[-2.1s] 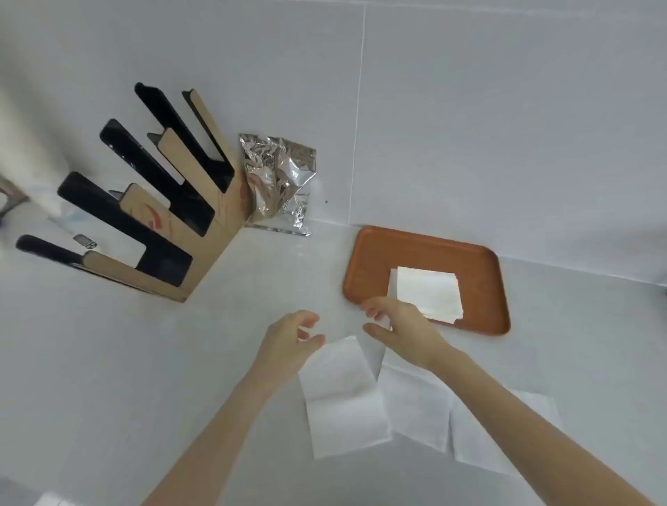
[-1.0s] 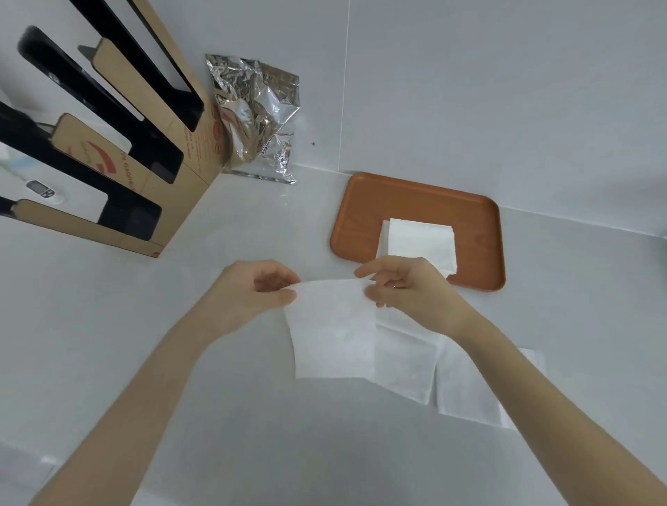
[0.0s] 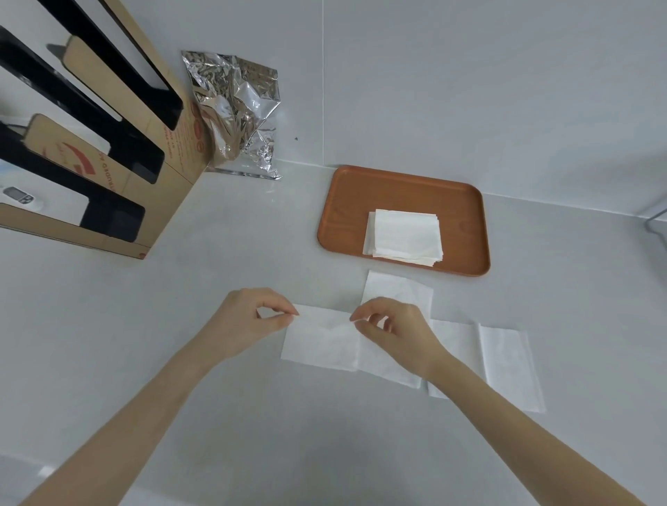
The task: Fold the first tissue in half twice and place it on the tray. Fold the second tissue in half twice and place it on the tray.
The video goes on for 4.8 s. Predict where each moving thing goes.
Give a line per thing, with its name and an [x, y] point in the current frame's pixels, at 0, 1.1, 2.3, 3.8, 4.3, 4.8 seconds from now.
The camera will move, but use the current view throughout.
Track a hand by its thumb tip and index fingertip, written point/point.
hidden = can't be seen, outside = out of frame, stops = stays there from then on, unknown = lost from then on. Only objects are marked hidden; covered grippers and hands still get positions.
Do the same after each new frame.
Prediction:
white tissue: [323, 338] [332, 323] [404, 230] stops
white tissue: [393, 329] [393, 329] [393, 329] [389, 351] [384, 368] [381, 371]
left hand: [292, 317]/[300, 317] [314, 293]/[317, 292] [377, 223]/[380, 221] [360, 300]/[365, 298] [356, 354]/[357, 357] [352, 333]/[357, 332]
right hand: [359, 320]/[350, 323] [361, 303]/[360, 303] [456, 239]/[447, 235] [415, 305]/[417, 304] [412, 361]/[406, 358] [417, 353]/[413, 356]

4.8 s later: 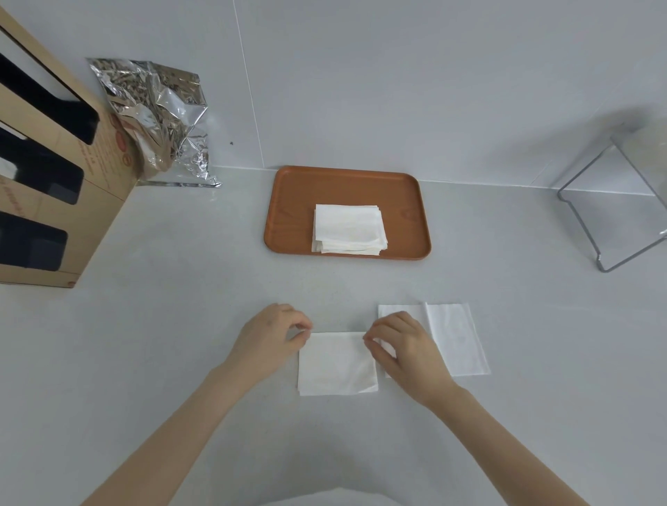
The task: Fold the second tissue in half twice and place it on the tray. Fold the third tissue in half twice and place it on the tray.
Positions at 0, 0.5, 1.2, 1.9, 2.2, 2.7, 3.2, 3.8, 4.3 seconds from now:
white tissue: [338, 363] [338, 359] [351, 220] stops
white tissue: [434, 339] [434, 339] [434, 339] [434, 339] [434, 339] [425, 347] [360, 257] [344, 324] [339, 314]
left hand: [306, 331]/[312, 328] [314, 328]/[315, 331] [326, 198]/[330, 196] [374, 232]/[376, 235] [399, 350]/[396, 343] [381, 355]/[378, 357] [333, 252]/[337, 244] [312, 333]/[321, 335] [304, 299]/[317, 297]
right hand: [369, 339]/[367, 343] [367, 331]/[366, 332] [380, 199]/[373, 199] [399, 222]/[392, 225] [391, 296]/[382, 294] [389, 298]/[387, 300] [395, 243]/[393, 233] [377, 336]/[380, 340] [367, 302]/[368, 295]

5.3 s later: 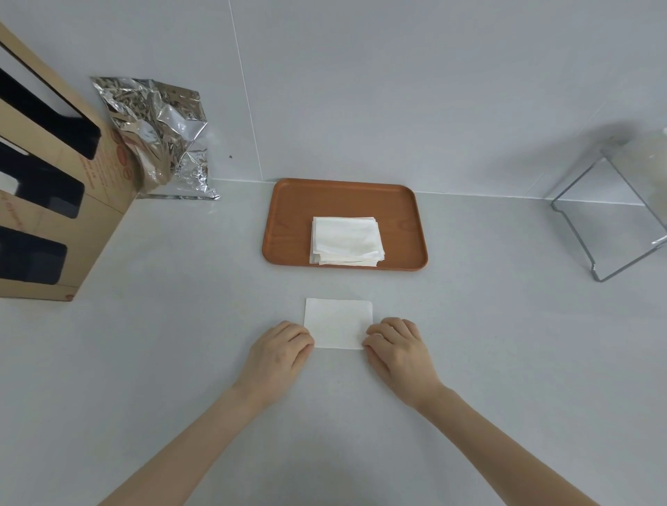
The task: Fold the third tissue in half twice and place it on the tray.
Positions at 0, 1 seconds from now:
white tissue: [339, 323] [347, 234]
left hand: [310, 343]/[309, 350] [322, 213]/[324, 215]
right hand: [371, 346]/[369, 350] [371, 212]/[365, 214]

